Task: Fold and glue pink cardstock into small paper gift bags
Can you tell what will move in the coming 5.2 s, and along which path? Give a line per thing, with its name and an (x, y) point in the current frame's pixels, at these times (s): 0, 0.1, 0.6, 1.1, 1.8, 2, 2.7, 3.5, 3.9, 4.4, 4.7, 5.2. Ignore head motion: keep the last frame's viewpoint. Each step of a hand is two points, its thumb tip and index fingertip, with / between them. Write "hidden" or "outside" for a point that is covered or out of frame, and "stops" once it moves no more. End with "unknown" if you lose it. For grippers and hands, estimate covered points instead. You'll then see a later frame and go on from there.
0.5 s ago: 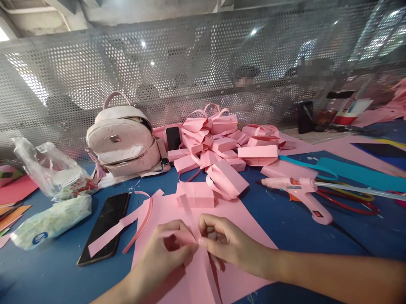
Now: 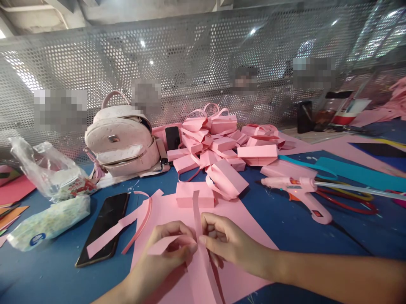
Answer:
wide pink paper strip: (181, 243) (187, 241) (187, 245) (187, 245) (172, 261) (168, 264) (166, 267) (174, 267) (172, 269) (181, 270) stops
left hand: (202, 245)/(193, 251) (203, 249)/(193, 253) (202, 242)/(195, 248) (202, 244)/(199, 246) (201, 243)/(195, 248) (200, 244)/(193, 247) (201, 247)/(195, 248) (203, 253)/(194, 250) stops
right hand: (196, 239)/(207, 239) (194, 237)/(207, 238) (193, 240)/(206, 239) (195, 240)/(205, 239) (194, 240)/(202, 242) (195, 243)/(203, 244) (196, 245)/(203, 246) (197, 246)/(206, 247) (196, 246)/(204, 246) (195, 243)/(205, 244) (196, 249)/(203, 248) (195, 244)/(204, 243)

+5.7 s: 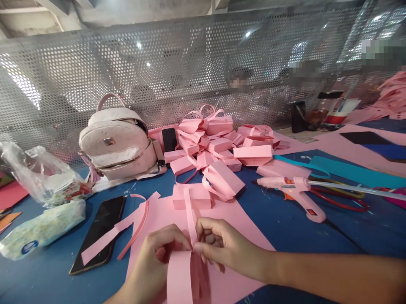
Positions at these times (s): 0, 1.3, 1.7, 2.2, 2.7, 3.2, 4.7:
wide pink paper strip: (180, 276) (182, 274) (175, 272) (172, 269) (174, 269) (175, 272) (181, 278)
left hand: (195, 256)/(190, 259) (198, 260)/(192, 257) (199, 262)/(191, 255) (196, 254)/(190, 252) (199, 261)/(192, 254) (201, 268)/(191, 258) (197, 257)/(194, 262)

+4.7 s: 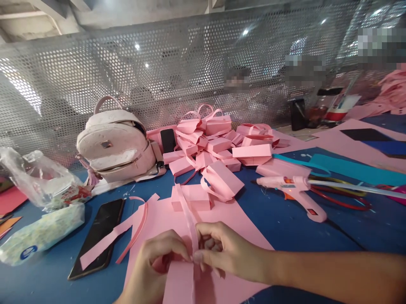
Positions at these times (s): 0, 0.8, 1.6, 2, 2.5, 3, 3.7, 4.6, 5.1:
wide pink paper strip: (179, 282) (173, 281) (168, 278) (147, 193) (192, 163) (195, 164) stops
narrow pink paper strip: (192, 226) (192, 226) (191, 224) (191, 239) (193, 241) (198, 243) (189, 222) (217, 228) (204, 214)
curved thin pink paper strip: (140, 229) (140, 229) (140, 229) (140, 229) (140, 229) (140, 229) (135, 239) (196, 250) (184, 221)
left hand: (195, 261)/(191, 266) (196, 263)/(190, 266) (177, 258)/(192, 259) (153, 163)/(173, 141) (180, 175)/(195, 169) (182, 224)/(168, 246) (136, 211)/(148, 212) (201, 244)/(205, 250) (196, 251)/(209, 251)
right hand: (192, 257)/(203, 254) (194, 258)/(204, 256) (197, 253)/(199, 257) (197, 264)/(197, 268) (197, 265)/(204, 277) (198, 248)/(205, 259) (198, 227)/(207, 225) (206, 234)/(208, 249) (199, 228)/(201, 245)

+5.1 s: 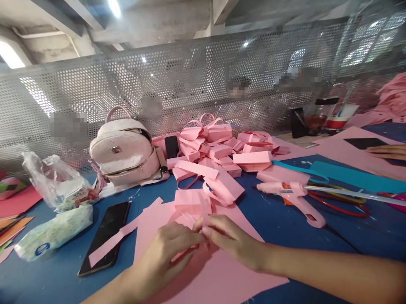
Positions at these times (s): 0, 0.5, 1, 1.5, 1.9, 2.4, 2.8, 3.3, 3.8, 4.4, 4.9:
folded pink paper bag: (192, 201) (195, 203) (173, 196) (164, 201) (166, 201) (167, 196) (171, 202) stops
narrow pink paper strip: (206, 215) (193, 247) (194, 245) (194, 238) (202, 226) (206, 223) (209, 208) (198, 221) (196, 262) (180, 216) (198, 252)
curved thin pink paper strip: (187, 220) (175, 256) (180, 244) (180, 242) (191, 222) (211, 232) (202, 222) (192, 226) (196, 265) (179, 218) (198, 253)
left hand: (198, 249)/(210, 250) (197, 213)/(198, 186) (170, 183)/(187, 195) (162, 190)/(174, 196) (163, 194)/(176, 193) (166, 201)/(166, 178) (164, 198)/(169, 192) (186, 233)/(187, 207) (188, 254)/(212, 258) (147, 188)/(152, 182) (184, 230)/(184, 235)
right hand: (200, 228)/(203, 245) (209, 271)/(211, 295) (209, 270)/(217, 296) (205, 259)/(222, 276) (203, 229)/(219, 237) (204, 218)/(211, 225) (214, 215)/(219, 222) (199, 234)/(204, 242) (194, 262)/(199, 268) (196, 228)/(197, 225) (193, 238)/(190, 231)

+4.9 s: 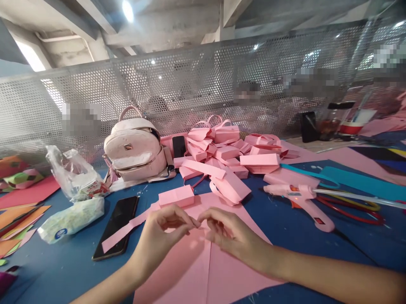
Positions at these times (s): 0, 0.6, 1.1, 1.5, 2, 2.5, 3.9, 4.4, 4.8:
narrow pink paper strip: (206, 245) (208, 243) (204, 241) (204, 241) (201, 241) (202, 240) (189, 203) (188, 204) (187, 208)
curved thin pink paper strip: (206, 245) (208, 243) (204, 241) (204, 241) (201, 241) (202, 240) (189, 203) (188, 204) (187, 208)
left hand: (193, 224)/(192, 228) (210, 240)/(210, 243) (201, 233)/(203, 234) (203, 232)/(205, 232) (201, 231)/(200, 237) (196, 222)/(194, 232) (164, 187)/(161, 192) stops
right hand: (201, 232)/(198, 226) (200, 239)/(203, 251) (202, 232)/(210, 255) (202, 232)/(206, 252) (201, 240)/(202, 245) (198, 250)/(197, 253) (208, 210)/(213, 218) (206, 212)/(212, 208) (204, 216)/(202, 212)

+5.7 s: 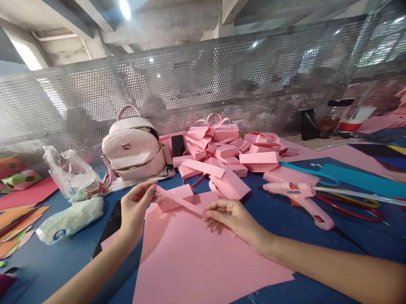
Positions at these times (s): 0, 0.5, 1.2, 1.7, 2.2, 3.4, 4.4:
folded pink paper bag: (176, 198) (176, 198) (176, 200) (211, 262) (201, 251) (204, 243) (164, 265)
narrow pink paper strip: (185, 204) (196, 224) (200, 202) (190, 212) (186, 209) (197, 208) hidden
curved thin pink paper strip: (185, 204) (196, 224) (200, 202) hidden hidden hidden hidden
left hand: (157, 185)/(157, 183) (184, 211)/(184, 215) (163, 202)/(178, 195) (205, 236)/(199, 240) (193, 221)/(186, 227) (190, 208)/(199, 206) (180, 218)/(193, 207)
right hand: (205, 211)/(206, 216) (201, 229)/(200, 224) (208, 206)/(210, 221) (203, 222)/(198, 227) (218, 208)/(195, 221) (207, 208)/(210, 215) (202, 244)/(191, 241)

